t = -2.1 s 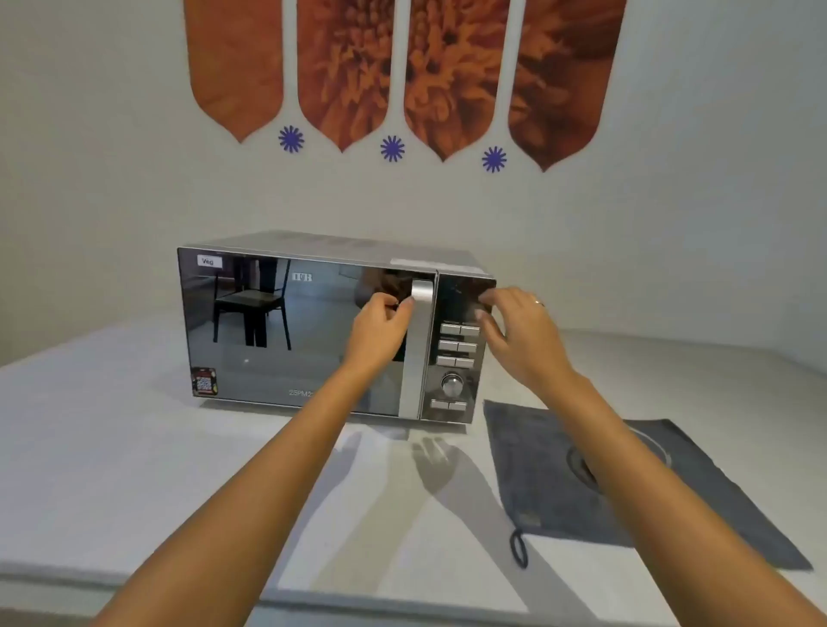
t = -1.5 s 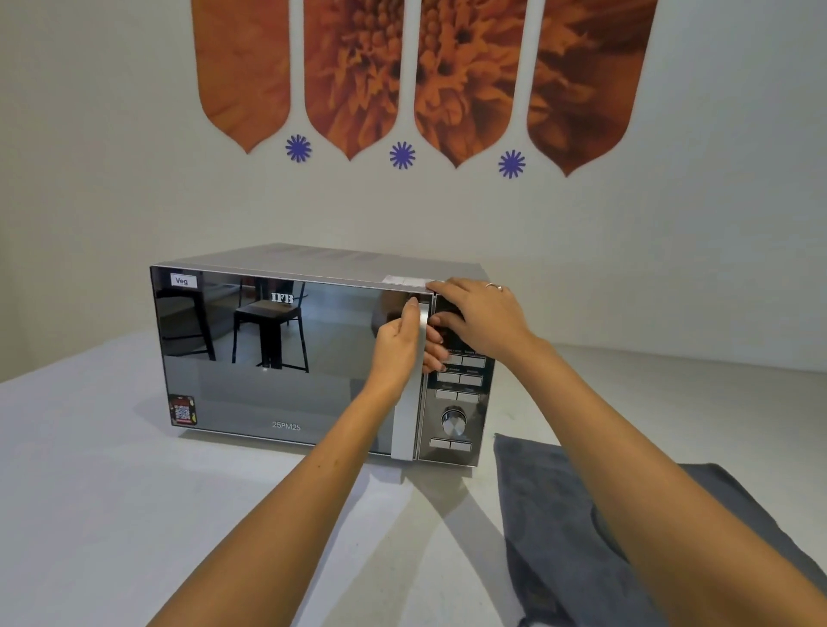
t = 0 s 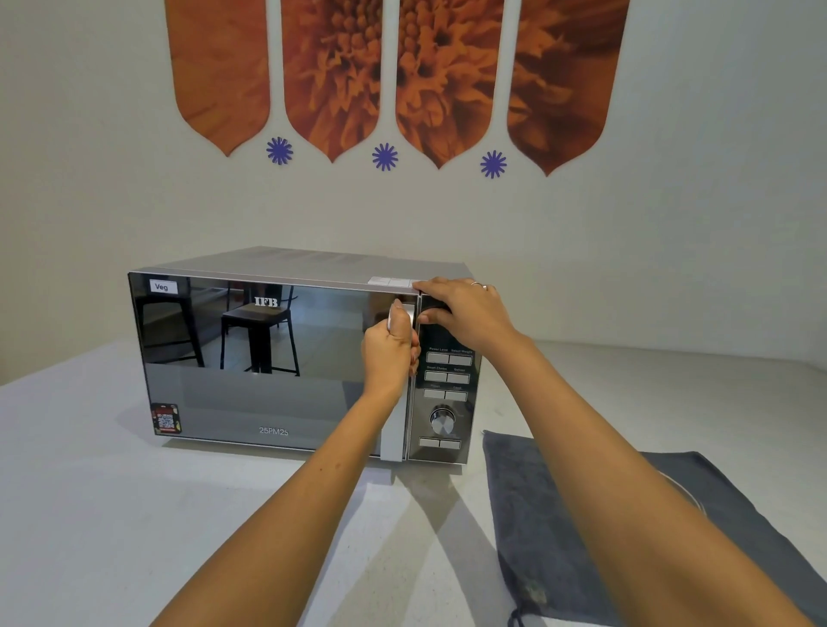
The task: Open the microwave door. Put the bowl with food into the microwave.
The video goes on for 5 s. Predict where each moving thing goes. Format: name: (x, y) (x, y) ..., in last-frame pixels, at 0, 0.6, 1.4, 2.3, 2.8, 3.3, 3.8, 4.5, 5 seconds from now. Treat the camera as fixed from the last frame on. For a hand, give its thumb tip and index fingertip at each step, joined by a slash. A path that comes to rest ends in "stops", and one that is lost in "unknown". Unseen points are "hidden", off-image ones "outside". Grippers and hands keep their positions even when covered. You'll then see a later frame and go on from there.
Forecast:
microwave door with silver handle: (274, 366) (262, 371) (257, 384) (156, 424) (148, 402) (108, 387) stops
glass bowl with yellow food: (659, 504) (659, 504) (659, 504) (659, 504) (659, 504) (659, 504) (659, 504) (659, 504) (628, 498)
left hand: (399, 303)/(417, 341) (391, 310)/(404, 357) (298, 306)/(320, 311) outside outside outside (436, 406)/(459, 385) (649, 511)/(600, 443) (632, 521)/(605, 463)
right hand: (420, 312)/(416, 281) (419, 313)/(415, 282) (413, 344)/(369, 317) outside outside (54, 443)/(42, 335) (535, 424)/(542, 365) (663, 527)/(701, 474) (656, 536)/(670, 495)

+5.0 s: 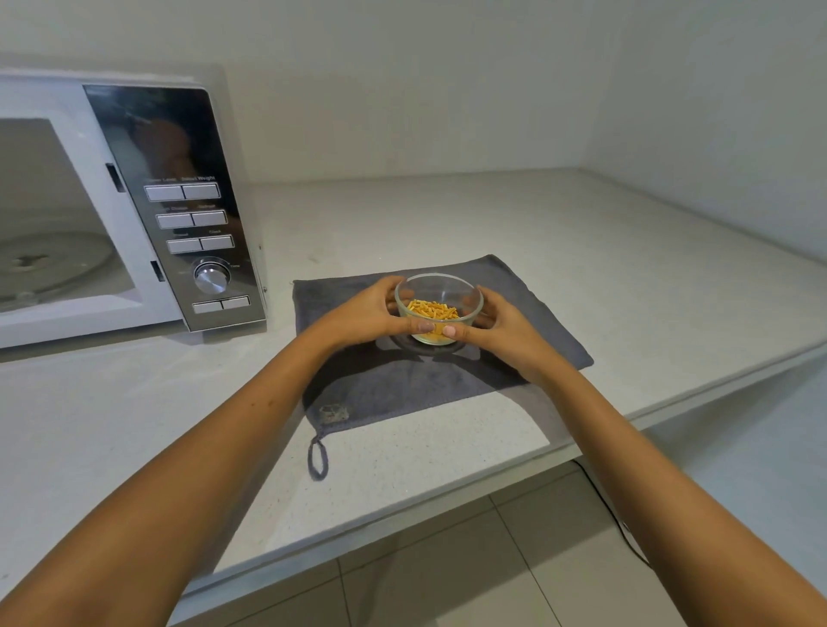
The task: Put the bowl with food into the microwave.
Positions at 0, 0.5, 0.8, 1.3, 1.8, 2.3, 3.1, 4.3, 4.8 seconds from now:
glass bowl with yellow food: (437, 309) (395, 303) (291, 303) (14, 276) outside outside (36, 229) outside outside
left hand: (433, 326)/(416, 283) (385, 329)/(358, 277) (259, 342)/(236, 279) outside outside outside outside outside outside
right hand: (451, 332)/(464, 295) (405, 333)/(425, 281) (292, 341)/(319, 271) outside/(52, 246) outside outside/(6, 205) outside/(66, 212) outside/(8, 196) outside

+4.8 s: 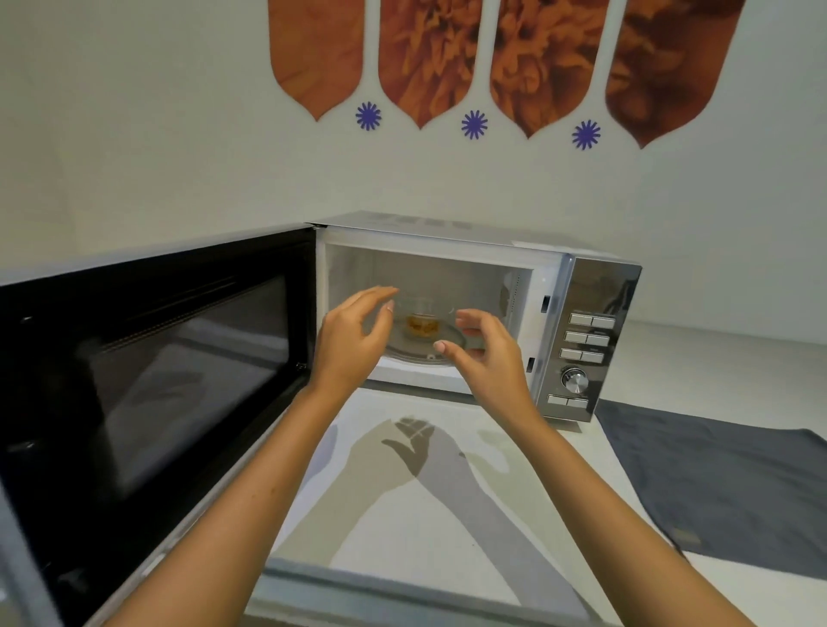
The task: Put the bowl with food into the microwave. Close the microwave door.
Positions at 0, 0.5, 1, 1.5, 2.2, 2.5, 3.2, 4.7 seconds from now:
microwave door with silver handle: (187, 381) (187, 381) (180, 405) (280, 416) (392, 343) (410, 329) (421, 319) (416, 316)
left hand: (385, 304)/(393, 288) (177, 275)/(209, 232) outside (208, 305)/(237, 381) (552, 298)/(568, 338) (577, 286)/(581, 309) (576, 275)/(576, 288) (568, 270)/(558, 281)
right hand: (436, 342)/(451, 315) (266, 344)/(276, 303) outside/(12, 267) (300, 239)/(277, 297) (536, 274)/(530, 268) (574, 276)/(566, 266) (572, 260)/(571, 263) (569, 253)/(569, 263)

